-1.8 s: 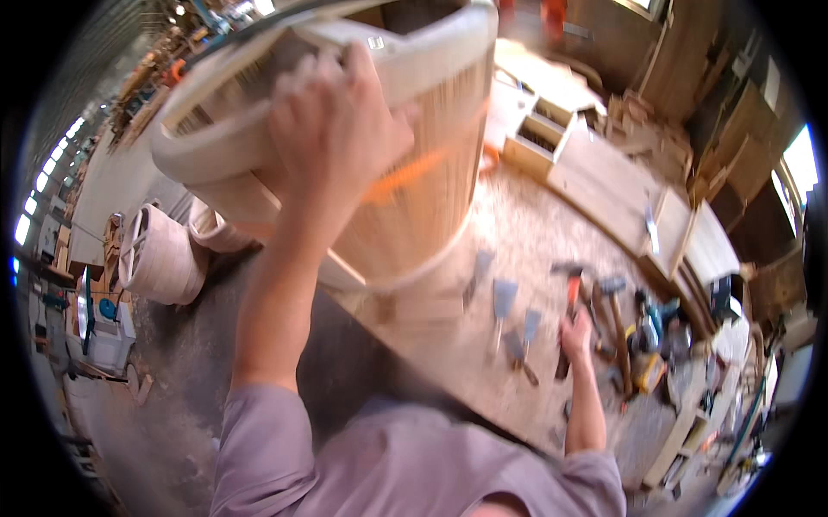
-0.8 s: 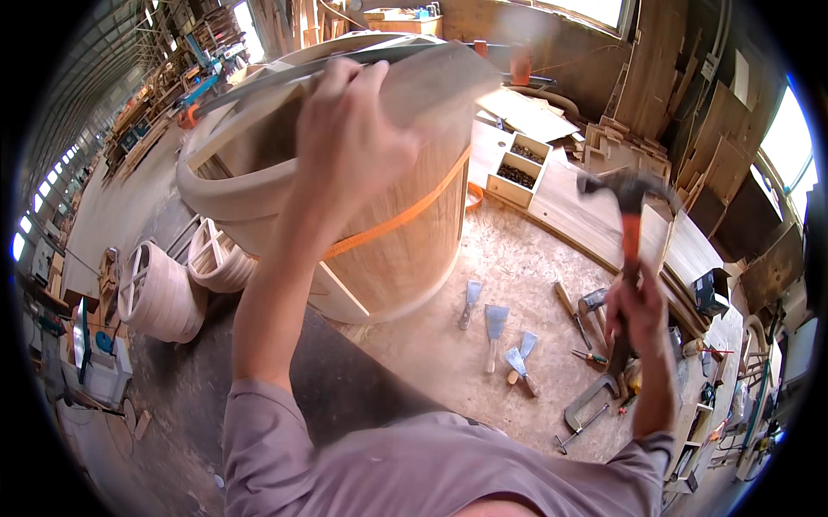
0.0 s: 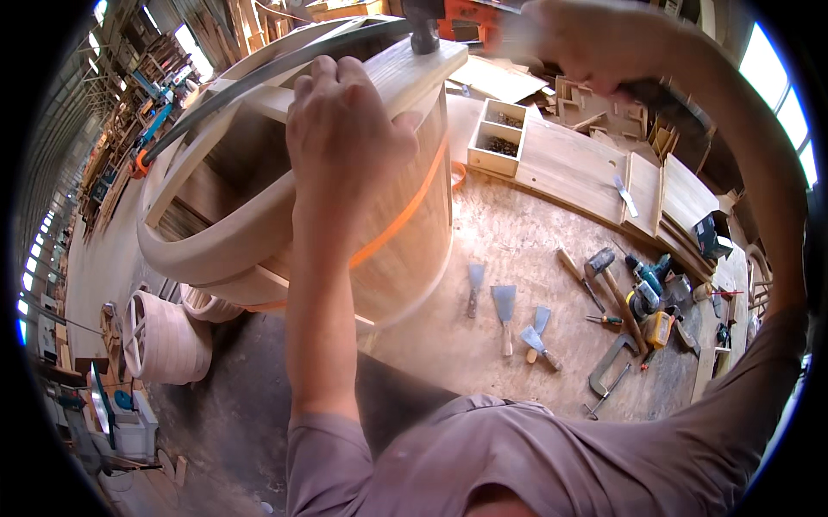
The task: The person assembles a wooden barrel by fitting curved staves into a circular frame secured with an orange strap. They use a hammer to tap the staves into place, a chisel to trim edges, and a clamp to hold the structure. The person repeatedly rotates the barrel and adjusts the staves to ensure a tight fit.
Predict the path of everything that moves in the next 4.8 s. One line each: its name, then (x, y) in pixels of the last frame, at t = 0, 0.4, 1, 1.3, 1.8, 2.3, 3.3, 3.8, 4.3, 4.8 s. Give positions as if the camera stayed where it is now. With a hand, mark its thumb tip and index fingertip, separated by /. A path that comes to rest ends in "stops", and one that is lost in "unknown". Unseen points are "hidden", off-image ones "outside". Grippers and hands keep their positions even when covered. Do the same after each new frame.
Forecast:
wooden barrel with orange strap and clamp: (317, 174) (317, 212) (312, 230) (305, 232) (282, 234) (273, 214) (299, 169) (285, 206) (285, 206) (296, 236)
claw hammer with red and black handle: (511, 28) (538, 26) (410, 74) (380, 66) (503, 171) (446, 281) (484, 185) (521, 304) (523, 343) (523, 343)
wooden block: (404, 75) (350, 111) (308, 137) (294, 150) (233, 190) (191, 224) (260, 172) (241, 146) (200, 406) (399, 369)
left hand: (398, 105)/(351, 81) (352, 147)/(297, 112) (312, 179)/(267, 133) (279, 203)/(238, 158) (222, 232)/(201, 184) (174, 260)/(165, 206) (249, 189)/(222, 169) (148, 123)/(158, 132) (214, 379)/(206, 347) (191, 221)/(158, 181)
right hand: (496, 69)/(488, 54) (489, 84)/(477, 58) (460, 73)/(438, 23) (440, 101)/(447, 90) (490, 208)/(502, 209) (420, 275)/(442, 247) (464, 182)/(473, 164) (513, 296)/(521, 298) (360, 444)/(388, 362) (422, 401)/(432, 381)

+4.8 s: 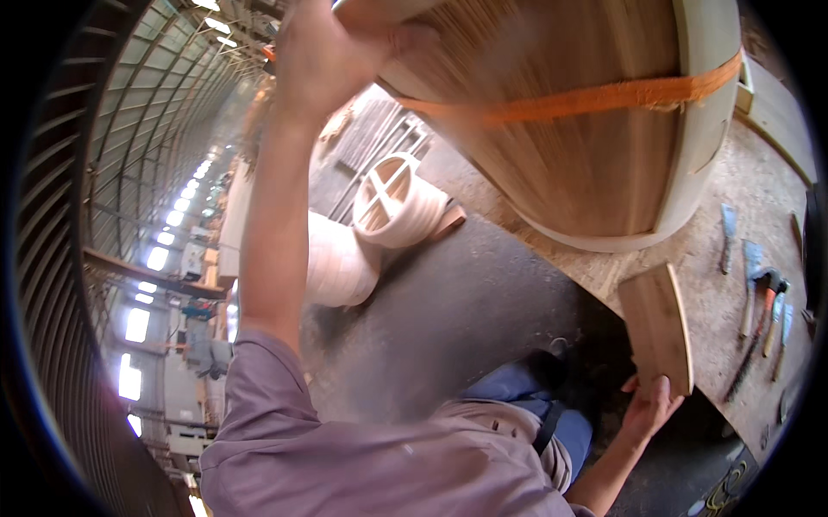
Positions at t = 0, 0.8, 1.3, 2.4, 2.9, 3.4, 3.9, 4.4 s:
wooden barrel with orange strap and clamp: (569, 97) (568, 90) (566, 94) (532, 97) (551, 108) (564, 101) (581, 93) (549, 93)
wooden block: (656, 330) (723, 305) (720, 299) hidden (720, 325) (717, 337) stops
wide putty knife with pale wooden handle: (750, 278) (750, 278) (750, 278) (750, 278) (750, 278) (750, 278) (767, 303) (546, 103)
left hand: outside outside (422, 7)/outside (356, 62)/outside (358, 21)/outside unknown
right hand: (664, 382)/(678, 354) (722, 325)/(724, 326) (715, 321)/(723, 324) unknown

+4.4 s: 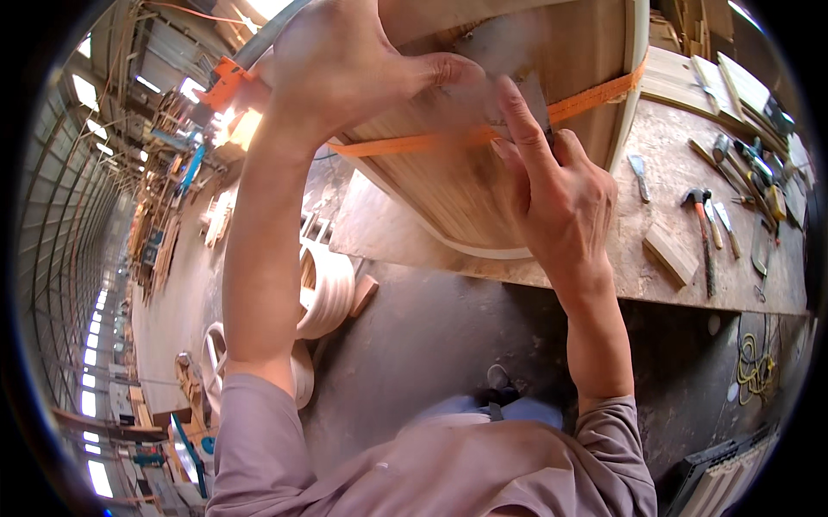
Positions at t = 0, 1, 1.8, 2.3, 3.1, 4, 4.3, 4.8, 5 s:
wooden barrel with orange strap and clamp: (472, 116) (441, 112) (447, 97) (452, 93) (449, 100) (446, 101) (433, 95) (421, 69) (411, 61)
wide putty knife with pale wooden handle: (520, 110) (496, 98) (512, 111) (528, 107) (553, 90) (525, 99) (522, 92) (503, 125) (494, 124)
left hand: (461, 71)/outside (464, 93)/(415, 1) (454, 68)/(419, 6) (445, 66)/(411, 2) (414, 26)/outside (437, 65)/(384, 5) (427, 61)/(382, 4) (415, 67)/(389, 4) (415, 63)/outside
right hand: (503, 140)/(493, 79) (481, 149)/(490, 72) (514, 153)/(515, 81) (537, 145)/(533, 70) (576, 128)/(541, 56) (497, 126)/(507, 55) (481, 109)/(515, 68) (466, 115)/(472, 108) (456, 102)/(461, 114)

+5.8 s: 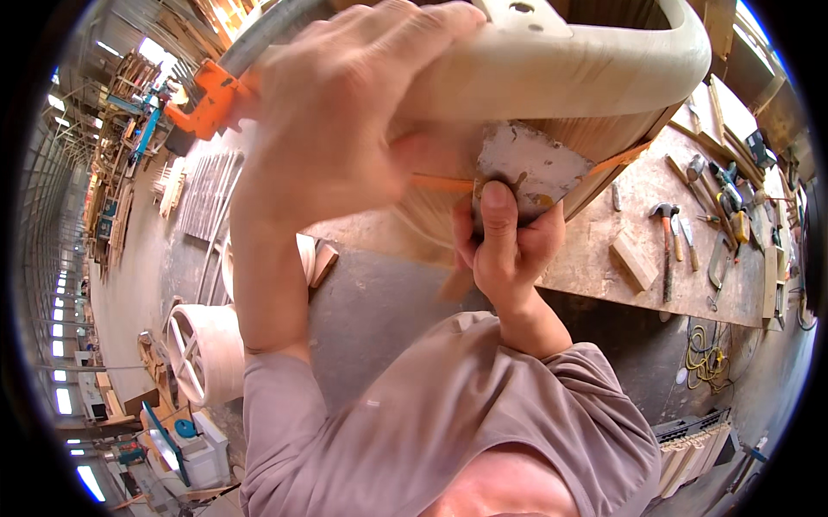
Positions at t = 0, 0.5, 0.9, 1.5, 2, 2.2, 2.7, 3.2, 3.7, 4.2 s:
wooden barrel with orange strap and clamp: (492, 103) (484, 101) (483, 81) (516, 102) (532, 73) (534, 114) (551, 125) (513, 136) (530, 126) (546, 95)
wide putty knife with pale wooden handle: (511, 187) (490, 181) (500, 184) (478, 171) (488, 167) (470, 145) (499, 168) (481, 179) (495, 179) (496, 167)
putty knife with dark handle: (616, 195) (616, 195) (616, 195) (616, 195) (616, 195) (616, 195) (616, 195) (598, 167) (591, 221) (561, 157)
left hand: (454, 119)/(496, 5) (464, 162)/(462, 23) (470, 148)/(435, 30) (490, 127)/(525, 17) (515, 133)/(518, 10) (494, 124)/(497, 1) (441, 91)/outside (422, 127)/outside (431, 122)/outside (456, 129)/outside
right hand: (487, 183)/(500, 165) (459, 176)/(472, 152) (475, 159)/(466, 151) (494, 172)/(483, 191) (491, 186)/(512, 196) (475, 162)/(513, 205) (599, 246)/(600, 251) (600, 186)/(605, 179) (589, 232)/(582, 225) (564, 168)/(557, 173)

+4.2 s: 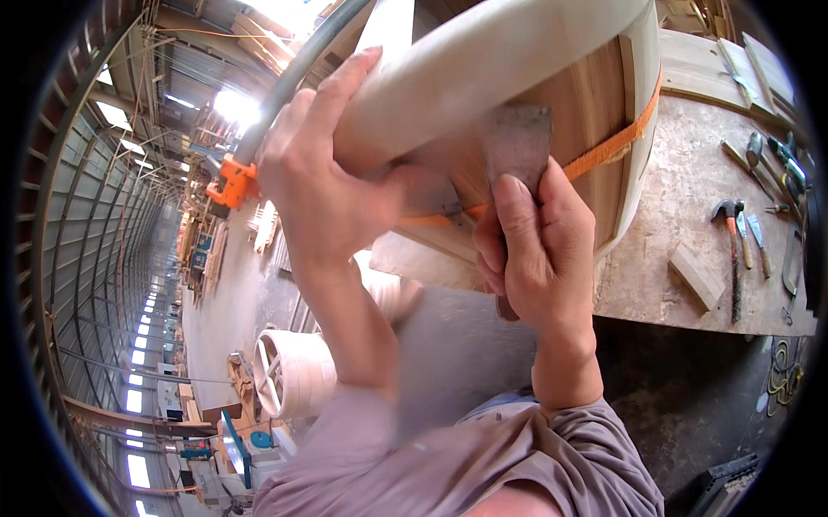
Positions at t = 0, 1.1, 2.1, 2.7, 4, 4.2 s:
wooden barrel with orange strap and clamp: (479, 116) (469, 74) (496, 113) (582, 102) (453, 64) (459, 60)
wooden block: (696, 277) (696, 277) (696, 277) (696, 277) outside outside
wide putty knife with pale wooden handle: (437, 200) (458, 228) hidden (415, 220) stops
putty knife with dark handle: (517, 174) (514, 180) (525, 130) (529, 174) (557, 195) (557, 195)
left hand: (411, 172)/(372, 55) (446, 178)/(379, 61) (473, 128)/(417, 48) (492, 101)/(368, 61) (548, 99)/(477, 25) (554, 88)/(510, 15)
right hand: (502, 187)/(501, 194) (505, 181)/(489, 171) (524, 202)/(521, 142) (661, 230)/(655, 214) outside (636, 2)/outside

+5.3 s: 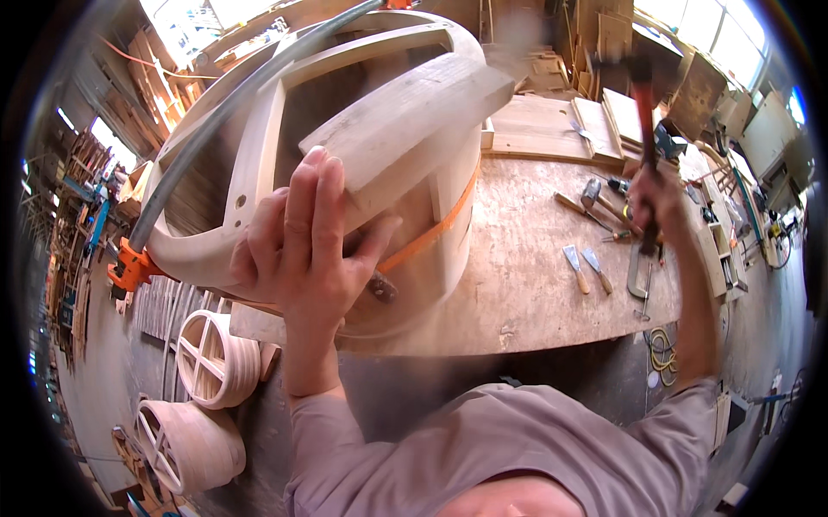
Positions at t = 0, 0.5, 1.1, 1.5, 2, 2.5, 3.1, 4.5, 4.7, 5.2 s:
wooden barrel with orange strap and clamp: (330, 174) (330, 184) (340, 194) (342, 201) (300, 216) (273, 221) (273, 213) (425, 160) (459, 143) (422, 141)
claw hammer with red and black handle: (647, 142) (585, 61) (596, 82) (573, 73) (538, 63) (502, 73) (496, 68) (570, 245) (561, 244) hidden
wooden block: (404, 129) (401, 137) (392, 137) (391, 138) (381, 150) (335, 168) (328, 167) (271, 149) (349, 97) (423, 67)
left hand: (388, 207)/(332, 163) (397, 212)/(323, 153) (392, 205)/(324, 151) (397, 212)/(318, 155) (416, 212)/(344, 152) (353, 232)/(310, 189) (316, 216)/(293, 192) (345, 175)/(288, 95) (438, 105)/(378, 58) (458, 81)/(376, 77)
right hand: (641, 168)/(631, 174) (630, 109)/(634, 95) (628, 109)/(623, 77) (626, 120)/(612, 80) (620, 121)/(585, 56) (622, 164)/(594, 117) (644, 130)/(604, 67) (561, 291)/(566, 287) (559, 283)/(560, 278) (590, 63)/(582, 52)

